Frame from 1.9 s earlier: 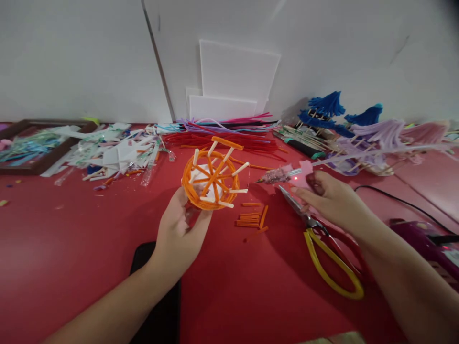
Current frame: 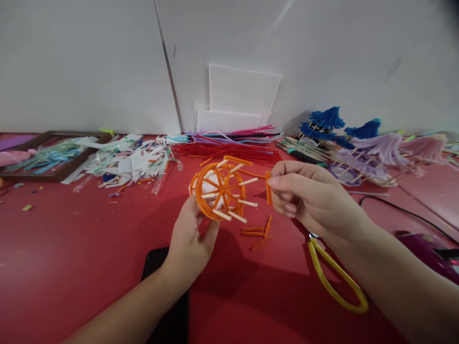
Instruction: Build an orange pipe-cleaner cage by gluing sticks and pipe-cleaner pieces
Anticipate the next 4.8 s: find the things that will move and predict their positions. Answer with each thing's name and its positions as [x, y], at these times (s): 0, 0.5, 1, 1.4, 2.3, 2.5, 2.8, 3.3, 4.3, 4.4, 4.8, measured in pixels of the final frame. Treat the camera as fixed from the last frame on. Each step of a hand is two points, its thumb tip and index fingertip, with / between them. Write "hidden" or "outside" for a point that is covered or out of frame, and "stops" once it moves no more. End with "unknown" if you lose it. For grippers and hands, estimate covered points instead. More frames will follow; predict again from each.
short orange pipe-cleaner piece: [269, 188] [265, 195] [262, 199] [261, 198] [259, 198] [259, 198] [260, 198] [259, 198] [261, 204] stops
right hand: [267, 184]/[280, 188] [263, 188]/[276, 201] [264, 192]/[272, 206] [262, 193]/[270, 208] [259, 193]/[266, 205] [260, 194]/[267, 206] [262, 193]/[268, 206] [263, 185]/[275, 196] [265, 181]/[250, 186] stops

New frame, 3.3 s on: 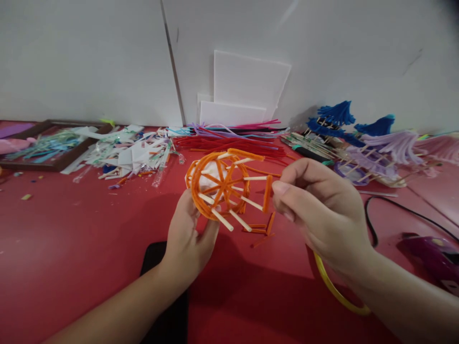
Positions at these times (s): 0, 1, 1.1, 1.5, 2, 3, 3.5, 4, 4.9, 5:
short orange pipe-cleaner piece: [268, 194] [270, 200] [270, 200] [269, 200] [260, 187] [260, 187] [263, 188] [263, 190] [258, 188] [256, 187]
right hand: [270, 180]/[281, 193] [272, 176]/[255, 181] [272, 176]/[255, 181] [270, 174]/[255, 185] [280, 172]/[262, 175] [259, 193]/[275, 225] [267, 190]/[269, 216] [259, 191]/[264, 203] [256, 193]/[256, 197] [255, 196]/[255, 194]

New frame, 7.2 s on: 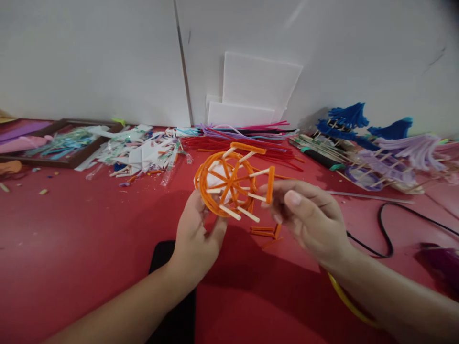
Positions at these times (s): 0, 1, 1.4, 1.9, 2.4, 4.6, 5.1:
orange pipe-cleaner and stick cage: [227, 183] [251, 190] [221, 187] [232, 189] [233, 192] stops
pink hot glue gun: hidden [324, 200] [324, 200] [338, 177] [399, 182] hidden [379, 223]
short orange pipe-cleaner piece: [270, 184] [282, 160] [234, 145] [252, 156] [257, 163] [265, 168] [260, 166]
left hand: [225, 209]/[225, 189] [256, 236]/[217, 182] [244, 212]/[216, 183] [245, 215]/[218, 184] [246, 218]/[216, 183] [244, 220]/[217, 180] [243, 220]/[213, 180]
right hand: [279, 190]/[265, 191] [266, 193]/[262, 193] [317, 192]/[314, 191] [326, 194]/[330, 199] [342, 199]/[346, 197] unknown

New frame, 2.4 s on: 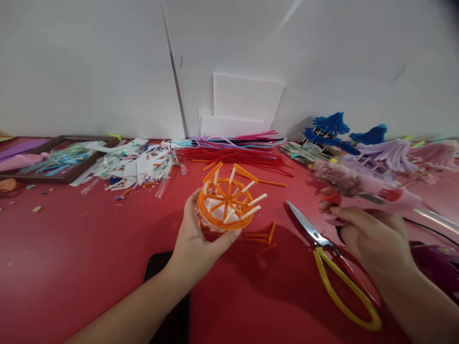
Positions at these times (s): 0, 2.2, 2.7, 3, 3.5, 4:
pink hot glue gun: [362, 187] hidden [352, 226] [349, 229] [345, 233] [346, 233]
short orange pipe-cleaner piece: [246, 173] [253, 178] [250, 175] [254, 179] stops

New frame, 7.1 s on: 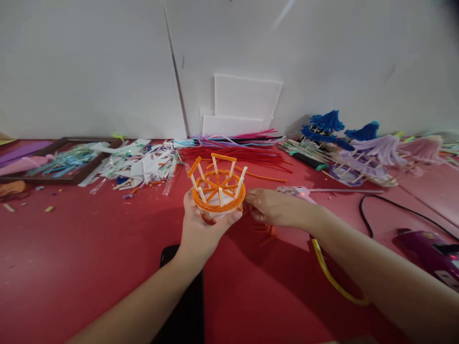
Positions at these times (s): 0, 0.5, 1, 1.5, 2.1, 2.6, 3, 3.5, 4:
orange pipe-cleaner and stick cage: [219, 189] [229, 194] [239, 203] [239, 204] [233, 192] [227, 190] [233, 188] [239, 192] hidden
short orange pipe-cleaner piece: [224, 158] [235, 160] [258, 179] [262, 183] [242, 166] [233, 162] [242, 164] [250, 167] hidden
short orange pipe-cleaner piece: [254, 206] [259, 206] [300, 199] [292, 201] [285, 204] [285, 204] [284, 204] [282, 204] [277, 209]
left hand: [239, 210]/[207, 189] [243, 212]/[216, 196] [241, 220]/[224, 194] [241, 220]/[231, 194] [234, 212]/[218, 193] [221, 213]/[207, 181] [247, 204]/[209, 168] [240, 211]/[206, 164] unknown

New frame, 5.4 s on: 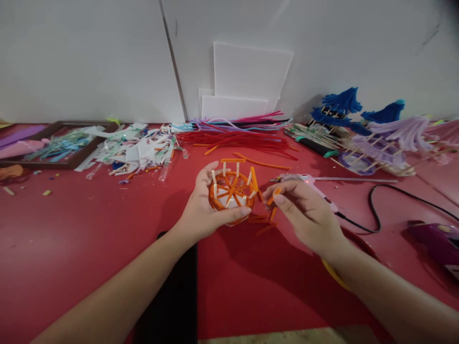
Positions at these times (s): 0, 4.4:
short orange pipe-cleaner piece: [274, 197] [232, 195]
left hand: [249, 210]/[223, 167] [248, 210]/[231, 181]
right hand: [274, 194]/[270, 197] [239, 180]/[238, 178]

